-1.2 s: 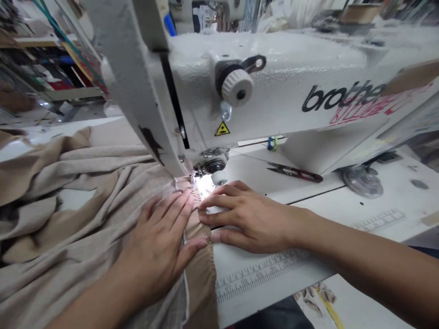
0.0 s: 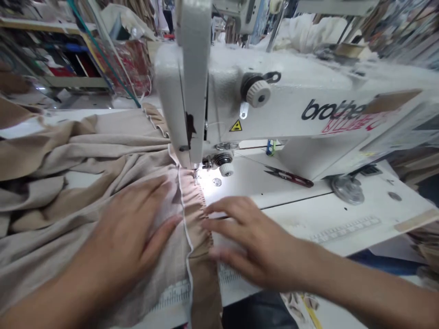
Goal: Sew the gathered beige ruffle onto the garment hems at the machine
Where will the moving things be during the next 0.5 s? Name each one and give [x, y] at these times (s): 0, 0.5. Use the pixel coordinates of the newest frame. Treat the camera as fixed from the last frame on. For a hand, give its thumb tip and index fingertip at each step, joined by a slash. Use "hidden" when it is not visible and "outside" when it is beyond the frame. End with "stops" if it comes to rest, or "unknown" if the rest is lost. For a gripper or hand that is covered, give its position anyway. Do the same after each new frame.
beige garment with gathered ruffle: [106, 196] [66, 255]
left hand: [179, 218]/[176, 186] outside/[202, 328]
right hand: [207, 253]/[197, 226] [246, 300]/[224, 268]

